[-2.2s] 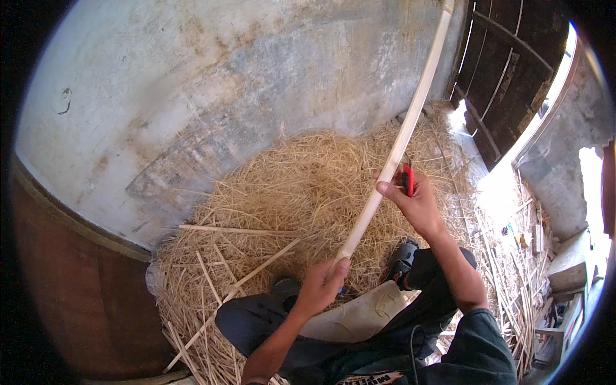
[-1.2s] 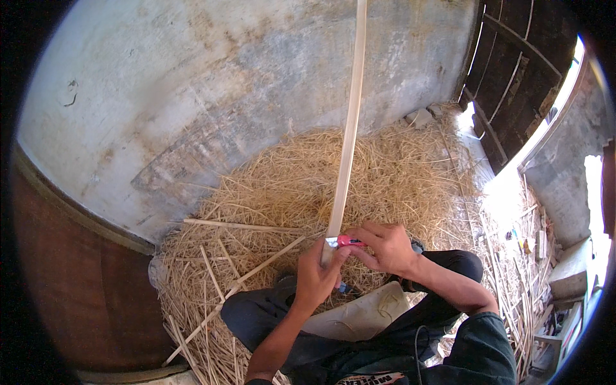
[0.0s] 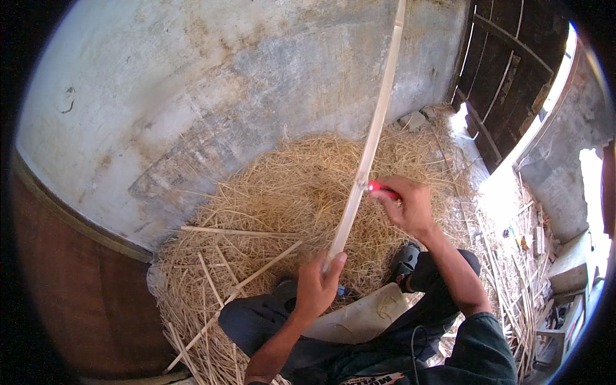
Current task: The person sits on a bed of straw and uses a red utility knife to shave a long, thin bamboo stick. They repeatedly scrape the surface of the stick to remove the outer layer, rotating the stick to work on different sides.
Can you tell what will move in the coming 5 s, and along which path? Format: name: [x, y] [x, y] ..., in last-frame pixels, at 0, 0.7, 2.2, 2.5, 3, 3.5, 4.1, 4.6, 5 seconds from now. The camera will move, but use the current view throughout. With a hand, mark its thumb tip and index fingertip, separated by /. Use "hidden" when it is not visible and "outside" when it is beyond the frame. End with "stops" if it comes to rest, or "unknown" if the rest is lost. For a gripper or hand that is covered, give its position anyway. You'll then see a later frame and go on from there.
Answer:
long thin bamboo stick: [373, 136] [407, 181] [381, 133] [368, 133] [357, 132] [369, 134] [388, 144] [351, 130] [352, 131]
red utility knife: [382, 190] [452, 126] [385, 188] [373, 211] [350, 239] [379, 199] [406, 174] [347, 238] [346, 234]
left hand: [343, 257]/[338, 262] [351, 286]/[344, 288] [353, 251]/[341, 254] [348, 250]/[341, 249] [340, 249]/[338, 249] [346, 257]/[343, 260] [355, 263]/[348, 263] [335, 253]/[332, 245] [333, 257]/[327, 250]
right hand: [376, 192]/[378, 182] [448, 126]/[448, 124] [359, 199]/[358, 187] [362, 221]/[363, 206] [351, 246]/[348, 231] [372, 207]/[373, 194] [402, 178]/[402, 174] [345, 246]/[343, 232] [348, 236]/[348, 225]

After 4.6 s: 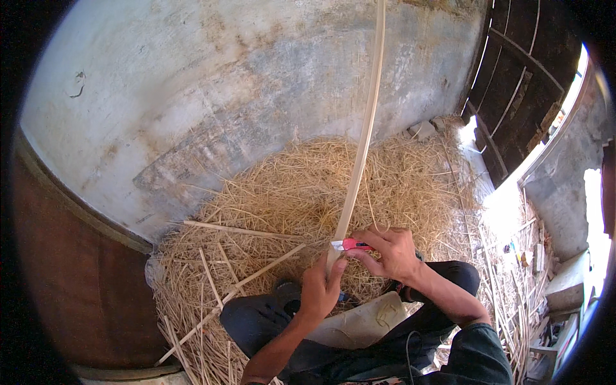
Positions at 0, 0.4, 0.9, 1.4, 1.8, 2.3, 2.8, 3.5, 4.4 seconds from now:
long thin bamboo stick: [366, 138] [366, 139] [387, 156] [384, 192] [350, 166] [417, 157] [432, 138] [358, 130] [380, 132]
red utility knife: [355, 245] [354, 241] [408, 160] [422, 128] [389, 179] [413, 182] [425, 186] [344, 247] [371, 215]
left hand: [341, 260]/[338, 252] [339, 264]/[333, 256] [337, 289]/[329, 286] [296, 347]/[291, 341] [303, 314]/[295, 312] [342, 271]/[328, 258] [354, 260]/[345, 267] [339, 255]/[332, 254] [336, 268]/[332, 271]
right hand: [352, 254]/[352, 240] [356, 244]/[357, 232] [401, 160]/[405, 154] [414, 122]/[414, 123] [379, 179]/[365, 176] [394, 184]/[388, 178] [401, 189]/[397, 174] [342, 256]/[346, 243] [365, 222]/[369, 209]

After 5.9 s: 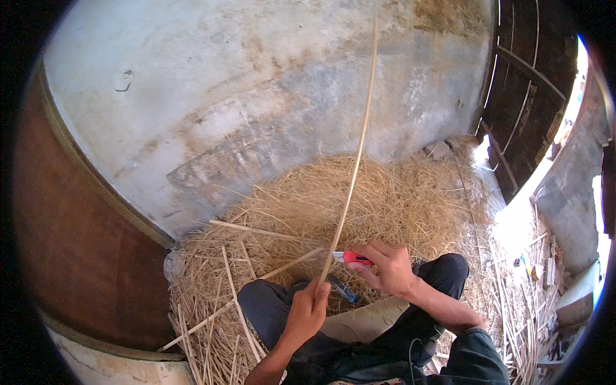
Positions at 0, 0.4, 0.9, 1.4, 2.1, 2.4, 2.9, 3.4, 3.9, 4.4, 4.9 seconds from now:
long thin bamboo stick: [359, 156] [376, 148] [400, 180] [398, 197] [383, 161] [380, 156] [356, 156] [374, 179] [368, 224] [348, 182] [376, 187]
red utility knife: [355, 258] [356, 259] [416, 185] [447, 151] [359, 260] [359, 258] [343, 252] [390, 191] [443, 111] [407, 169] [404, 181]
left hand: [327, 285]/[325, 291] [346, 269]/[338, 269] [343, 300]/[336, 304] [317, 319]/[311, 324] [348, 272]/[336, 273] [346, 275]/[335, 280] [322, 280]/[317, 289] [318, 315]/[309, 318] [294, 341]/[287, 338] [283, 302]/[273, 310] [305, 299]/[293, 287]
right hand: [352, 265]/[354, 252] [353, 267]/[356, 254] [409, 185]/[411, 178] [441, 154]/[445, 157] [354, 268]/[357, 256] [357, 265]/[359, 252] [344, 257]/[346, 245] [385, 194]/[388, 183] [438, 112]/[444, 114] [394, 163]/[387, 167] [384, 181]/[380, 183]

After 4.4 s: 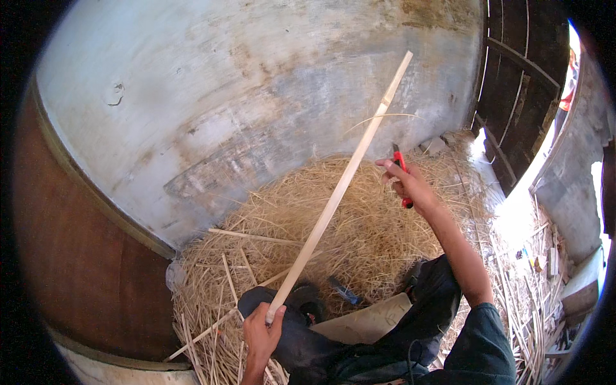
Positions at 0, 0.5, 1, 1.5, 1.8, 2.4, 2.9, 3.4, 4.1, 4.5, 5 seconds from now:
long thin bamboo stick: [343, 185] [370, 189] [366, 186] [376, 179] [376, 179] [370, 184] [369, 183] [388, 187] [435, 199] [420, 190] [415, 186]
red utility knife: [401, 169] [399, 182] [390, 197] [400, 194] [398, 194] [398, 194] [410, 184] [407, 189] [470, 185] [433, 233] [382, 266]
left hand: [283, 308]/[273, 316] [304, 305]/[292, 293] [340, 264]/[343, 263] [348, 260]/[353, 262] [348, 258]/[355, 262] [348, 253]/[357, 259] [346, 249]/[356, 254] [361, 257]/[368, 254] [355, 291]/[357, 295] [357, 280]/[362, 289] [362, 279]/[363, 283]
right hand: [388, 164]/[381, 168] [378, 182]/[375, 185] [368, 201]/[365, 200] [378, 198]/[372, 195] [376, 198]/[372, 195] [381, 195]/[372, 196] [403, 192]/[401, 187] [383, 195]/[382, 189] [463, 163]/[458, 157] [431, 238]/[428, 228] [376, 274]/[381, 258]

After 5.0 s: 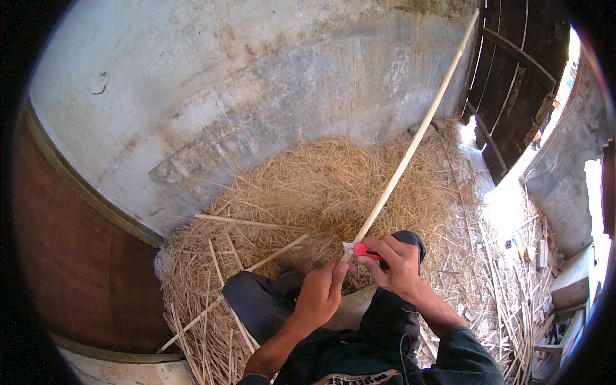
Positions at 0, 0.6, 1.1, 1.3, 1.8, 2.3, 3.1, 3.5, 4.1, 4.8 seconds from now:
long thin bamboo stick: [401, 168] [383, 186] [378, 202] [376, 207] [374, 206] [369, 209] [367, 212] [365, 216] [365, 210] [320, 172]
red utility knife: [367, 251] [376, 230] [423, 152] [425, 151] [429, 143] [445, 139] [445, 152] [443, 157] [443, 178] [440, 198]
left hand: [346, 265]/[347, 269] [326, 281]/[327, 290] [305, 311]/[307, 320] [302, 313]/[304, 323] [293, 312]/[295, 322] [278, 313]/[275, 321] [276, 312]/[268, 320] [275, 313]/[266, 322] [274, 314]/[266, 323] [269, 292]/[266, 302]
right hand: [360, 259]/[366, 244] [370, 234]/[371, 220] [415, 154]/[418, 150] [421, 148]/[425, 145] [427, 142]/[430, 137] [441, 140]/[447, 131] [427, 150]/[432, 143] [428, 156]/[431, 150] [450, 144]/[445, 143] [437, 166]/[433, 166]

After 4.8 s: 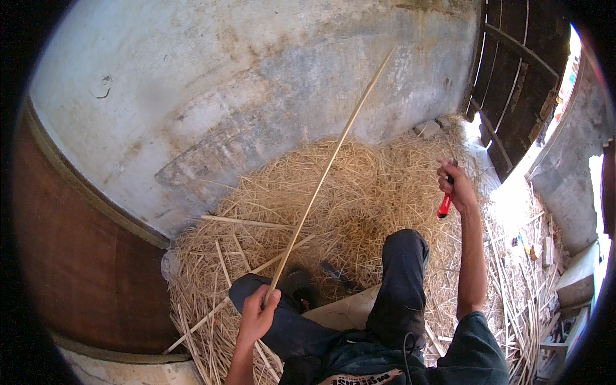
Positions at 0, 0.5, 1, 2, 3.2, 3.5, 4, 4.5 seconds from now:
long thin bamboo stick: [326, 171] [358, 151] [362, 140] [386, 141] [403, 147] [400, 156] [408, 174] [382, 140]
red utility knife: [447, 196] [415, 197] [398, 215] [360, 263] [372, 263] [386, 242] [462, 154] [352, 264]
left hand: [276, 292]/[273, 302] [296, 284]/[294, 293] [327, 275]/[319, 279] [351, 271]/[339, 268] [351, 277]/[337, 282] [346, 280]/[332, 288] [326, 303]/[319, 316] [325, 281]/[328, 292]
right hand: [443, 164]/[440, 164] [400, 193]/[401, 191] [395, 222]/[392, 220] [363, 270]/[363, 250] [366, 272]/[369, 253] [375, 252]/[380, 233] [453, 163]/[452, 157] [349, 274]/[351, 255]

